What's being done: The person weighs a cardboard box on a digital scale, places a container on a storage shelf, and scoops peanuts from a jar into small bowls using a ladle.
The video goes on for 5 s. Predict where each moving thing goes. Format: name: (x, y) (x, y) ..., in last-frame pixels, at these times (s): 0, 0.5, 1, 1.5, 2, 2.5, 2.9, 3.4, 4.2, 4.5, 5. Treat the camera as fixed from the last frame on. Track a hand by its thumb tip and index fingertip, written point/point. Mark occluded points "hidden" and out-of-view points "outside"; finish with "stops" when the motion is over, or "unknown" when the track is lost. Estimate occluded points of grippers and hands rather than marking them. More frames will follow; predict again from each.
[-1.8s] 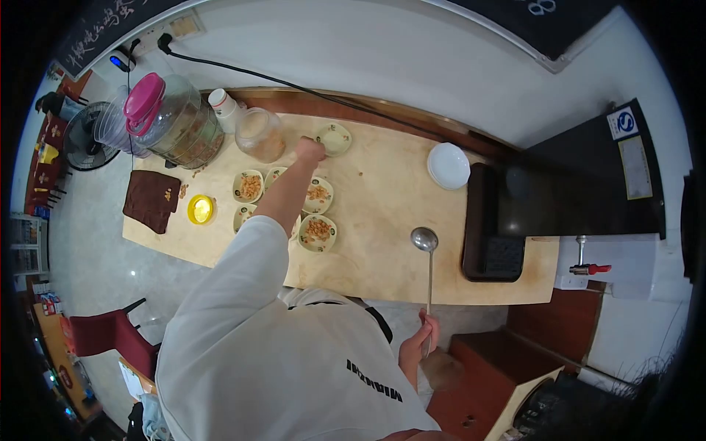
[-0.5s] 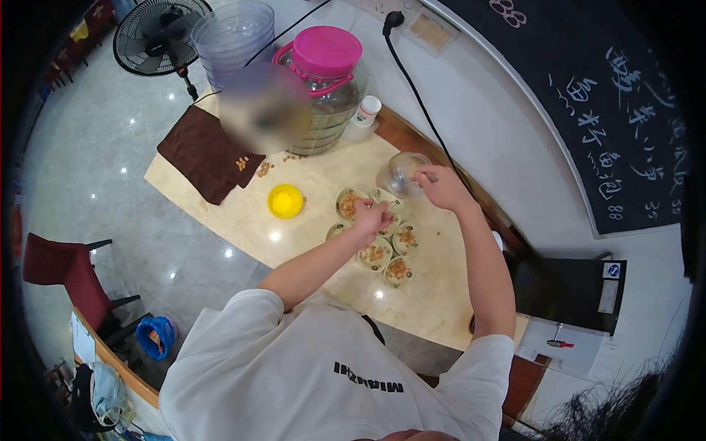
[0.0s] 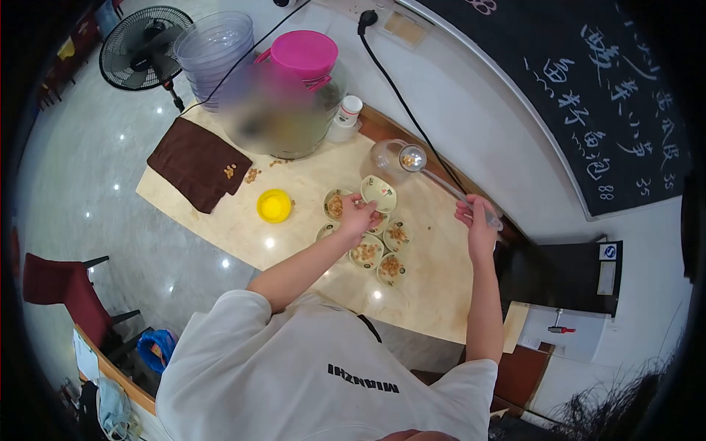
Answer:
long metal ladle: (446, 186) (448, 271) (460, 306) (452, 297) (366, 258) (256, 238) (267, 204) stops
small cream patterned bowl: (378, 194) (423, 233) (422, 278) (424, 271) stops
small cream patterned bowl: (389, 268) (389, 268) (389, 268) (389, 268) (389, 268) (389, 268) (389, 268) (395, 269) (423, 156) (403, 148) (412, 144)
left hand: (376, 204)/(362, 198) (421, 245)/(410, 237) (422, 290)/(417, 284) (424, 286)/(417, 283) (378, 257)/(387, 258) (262, 242)/(262, 252) (272, 209)/(266, 213) (287, 210)/(278, 203) (304, 229)/(298, 224) stops
right hand: (478, 200)/(466, 199) (447, 312)/(446, 308) (461, 339)/(460, 332) (461, 331)/(458, 323) (420, 318)/(418, 297) (412, 304)/(411, 297) (399, 288)/(397, 287) (395, 285)/(393, 284) (439, 173)/(440, 172) (422, 158)/(425, 158) (414, 163)/(413, 163)

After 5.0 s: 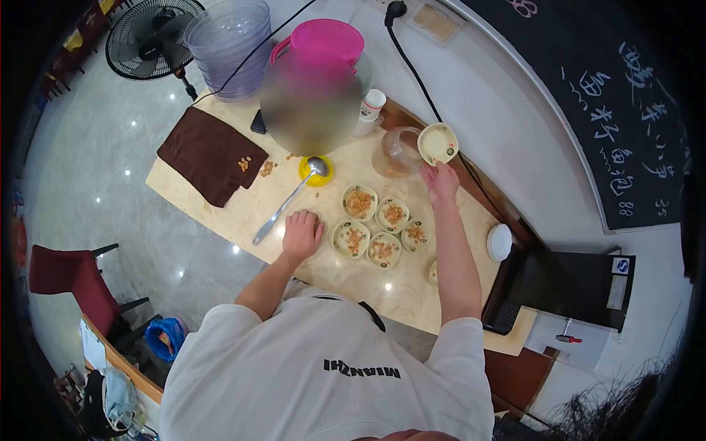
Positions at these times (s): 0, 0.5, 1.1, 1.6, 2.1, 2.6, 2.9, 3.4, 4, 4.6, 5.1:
small cream patterned bowl: (434, 272) (434, 272) (434, 272) (442, 271) (454, 160) (448, 147) (446, 192) (438, 193) (438, 193) (438, 193) hidden
small cream patterned bowl: (438, 144) (437, 195) (435, 189) (435, 189) (435, 189) (435, 189) (435, 189) hidden hidden hidden hidden
small cream patterned bowl: (415, 235) (415, 235) (415, 235) (415, 235) (415, 235) (415, 235) (415, 235) (415, 236) (451, 176) (454, 166) (441, 192)
right hand: (437, 163)/(436, 162) (439, 209)/(437, 209) (446, 221)/(447, 220) (440, 280)/(443, 279) (460, 174)/(464, 174) (453, 163)/(458, 164) (445, 203)/(449, 206) (429, 235)/(433, 238) (454, 193)/(458, 190) (448, 180)/(454, 181) (433, 203)/(437, 204)

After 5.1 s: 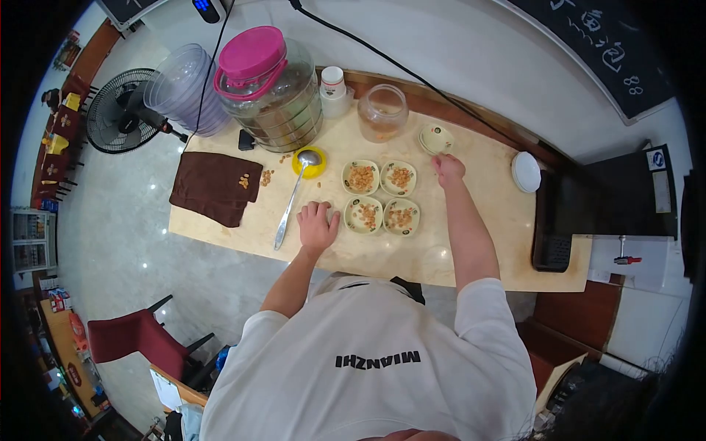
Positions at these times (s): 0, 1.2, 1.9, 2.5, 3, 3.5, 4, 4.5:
small cream patterned bowl: (400, 217) (409, 219) (406, 88) (441, 141) (432, 139) stops
small cream patterned bowl: (363, 215) (366, 214) (355, 193) (352, 192) (361, 179) (382, 84) (440, 123) (433, 133)
left hand: (336, 214)/(329, 206) (353, 223)/(350, 218) (340, 201)/(341, 204) (337, 202)/(336, 202) (344, 190)/(341, 189) (378, 89)/(363, 82) (424, 121)/(417, 119) (422, 129)/(418, 129)
right hand: (437, 153)/(443, 153) (417, 236)/(420, 228) (413, 98)/(422, 94) (447, 148)/(451, 150) (440, 162)/(443, 163) (437, 267)/(450, 253) stops

